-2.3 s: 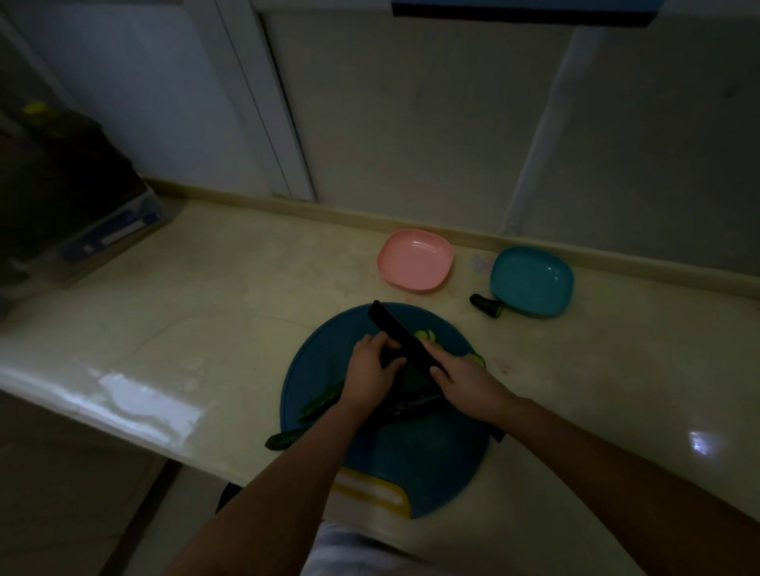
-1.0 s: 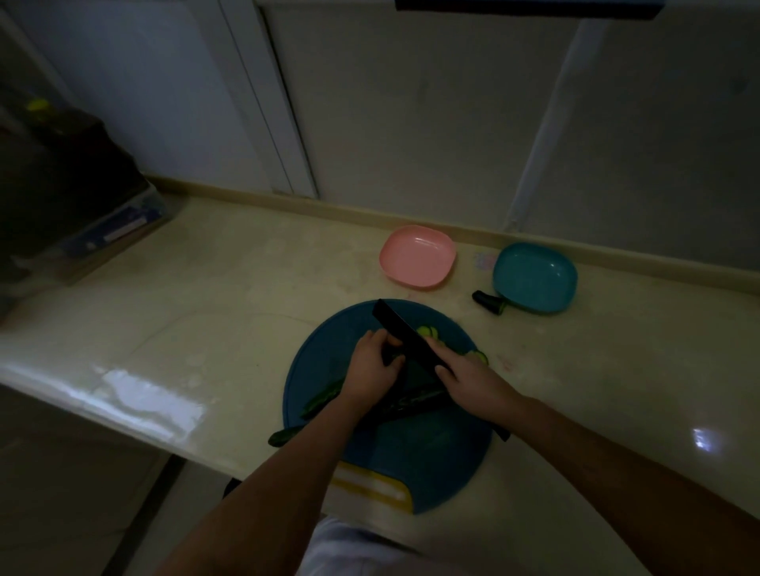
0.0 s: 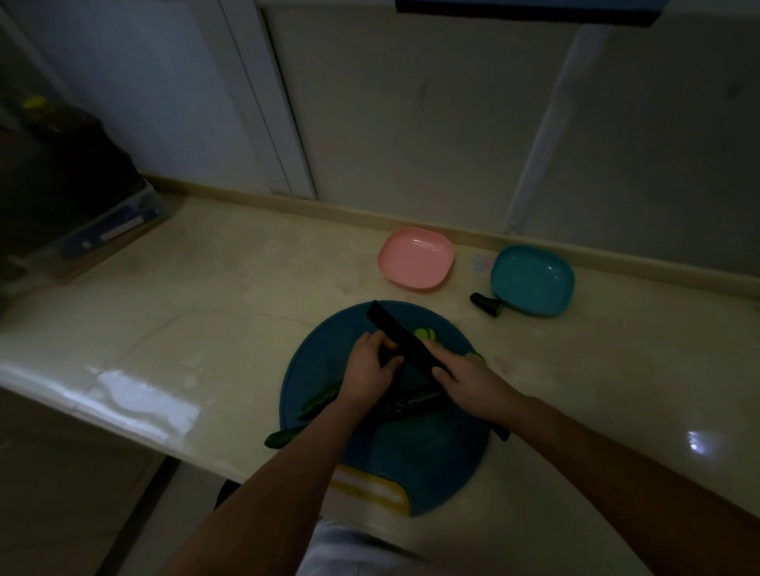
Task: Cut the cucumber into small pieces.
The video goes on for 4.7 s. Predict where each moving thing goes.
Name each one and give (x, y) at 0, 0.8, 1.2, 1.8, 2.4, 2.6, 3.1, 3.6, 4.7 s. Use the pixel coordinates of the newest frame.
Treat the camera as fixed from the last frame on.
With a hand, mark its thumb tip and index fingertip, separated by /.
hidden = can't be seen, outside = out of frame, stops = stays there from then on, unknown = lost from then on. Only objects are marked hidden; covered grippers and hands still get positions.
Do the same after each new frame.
right hand: (431, 366)/(417, 331) (442, 375)/(433, 336) (440, 373)/(429, 336) (433, 370)/(420, 333) (438, 376)/(427, 338) (436, 375)/(424, 338) (424, 368)/(411, 332) (441, 375)/(428, 338) (421, 366)/(410, 330)

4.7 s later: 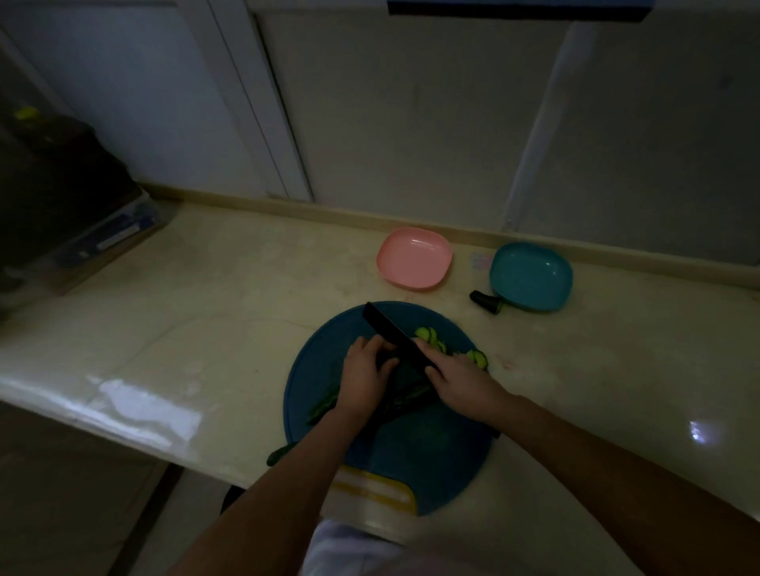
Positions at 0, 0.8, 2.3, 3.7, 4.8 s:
shorter dark green cucumber: (341, 390) (341, 391) (340, 392) (339, 392) (353, 381)

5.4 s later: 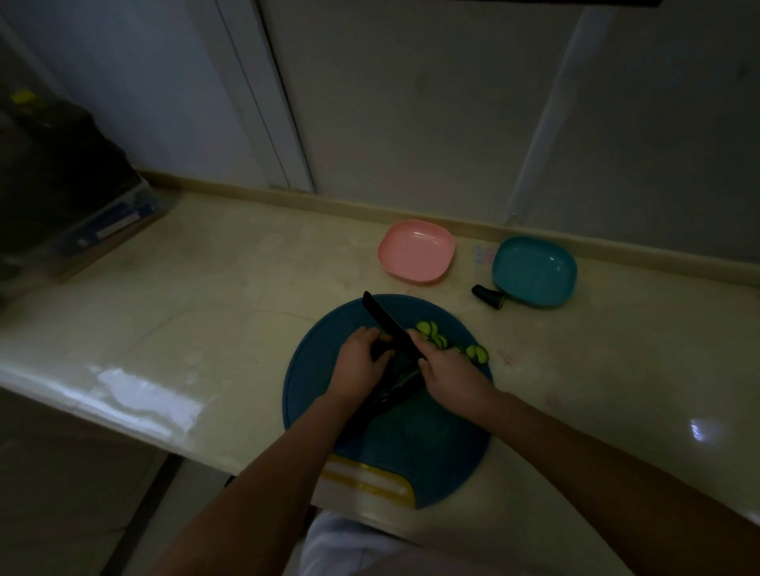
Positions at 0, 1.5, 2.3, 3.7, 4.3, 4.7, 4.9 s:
right hand: (418, 358)/(409, 322) (425, 363)/(416, 327) (417, 362)/(405, 326) (428, 362)/(421, 323) (416, 361)/(409, 322) (428, 369)/(425, 331) (423, 368)/(419, 330)

